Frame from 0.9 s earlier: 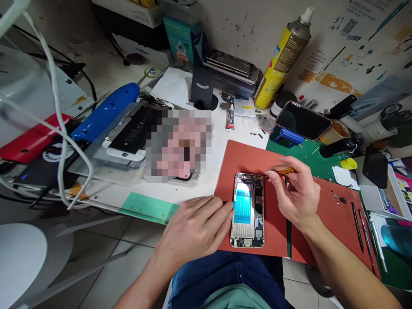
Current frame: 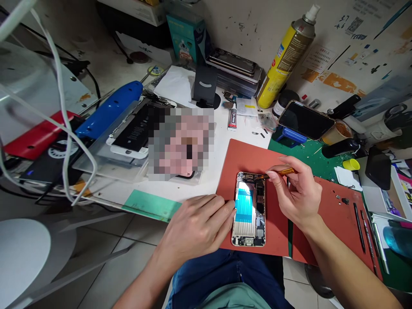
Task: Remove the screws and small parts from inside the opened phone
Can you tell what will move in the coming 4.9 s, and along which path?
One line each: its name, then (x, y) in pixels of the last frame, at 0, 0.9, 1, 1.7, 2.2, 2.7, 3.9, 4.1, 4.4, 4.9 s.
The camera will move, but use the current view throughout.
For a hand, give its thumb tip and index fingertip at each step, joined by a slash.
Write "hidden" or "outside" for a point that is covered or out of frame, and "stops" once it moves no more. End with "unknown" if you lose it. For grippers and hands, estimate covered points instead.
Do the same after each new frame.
gold precision screwdriver: (283, 173) (282, 172) (282, 172) (269, 169) (273, 175) stops
left hand: (231, 211)/(236, 207) (230, 212)/(236, 206) (230, 212)/(236, 206) (240, 223)/(247, 208) stops
right hand: (271, 174)/(278, 159) (270, 173)/(277, 160) (269, 173)/(276, 160) (254, 171)/(261, 163) (266, 167)/(260, 167) (264, 172)/(258, 170) (262, 171)/(255, 167) (264, 171)/(255, 167) (264, 169)/(256, 165) (265, 168)/(255, 163)

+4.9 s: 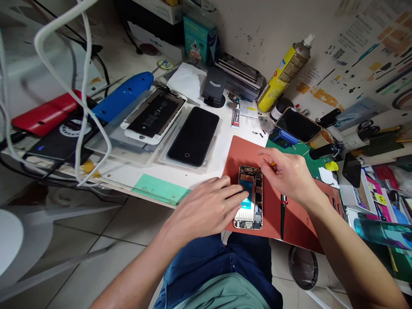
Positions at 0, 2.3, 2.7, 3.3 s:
left hand: (241, 207)/(247, 196) (232, 187)/(233, 187) (195, 167)/(190, 144) (203, 161)/(185, 132)

